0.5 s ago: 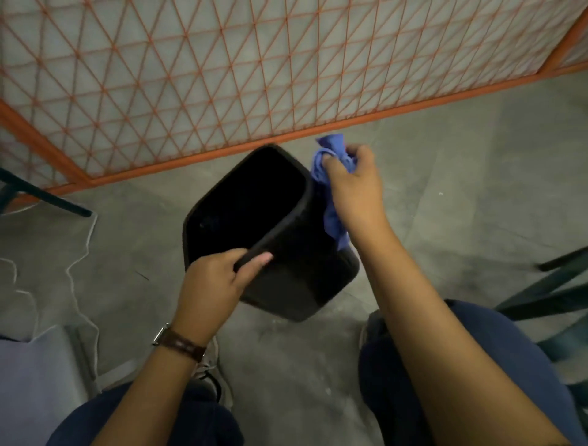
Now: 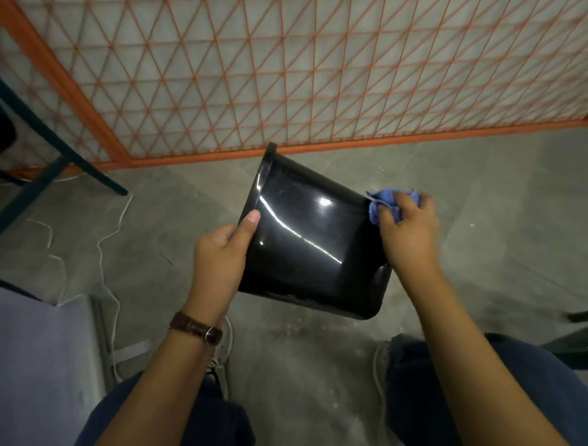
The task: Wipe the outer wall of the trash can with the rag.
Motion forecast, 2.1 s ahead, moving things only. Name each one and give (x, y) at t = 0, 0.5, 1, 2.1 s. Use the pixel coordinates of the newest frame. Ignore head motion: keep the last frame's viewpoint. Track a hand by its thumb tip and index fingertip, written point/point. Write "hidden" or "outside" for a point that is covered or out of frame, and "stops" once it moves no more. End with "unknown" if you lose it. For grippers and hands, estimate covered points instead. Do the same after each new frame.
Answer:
black plastic trash can: (312, 237) (299, 229) (308, 224) (277, 245)
blue rag: (390, 204) (269, 195) (292, 178) (391, 252)
left hand: (253, 210)/(248, 250) (229, 206)/(242, 234) (243, 204)/(255, 226) (262, 244)/(260, 239)
right hand: (381, 207)/(384, 197) (254, 225)/(242, 189) (265, 198)/(279, 147) (402, 233)/(393, 228)

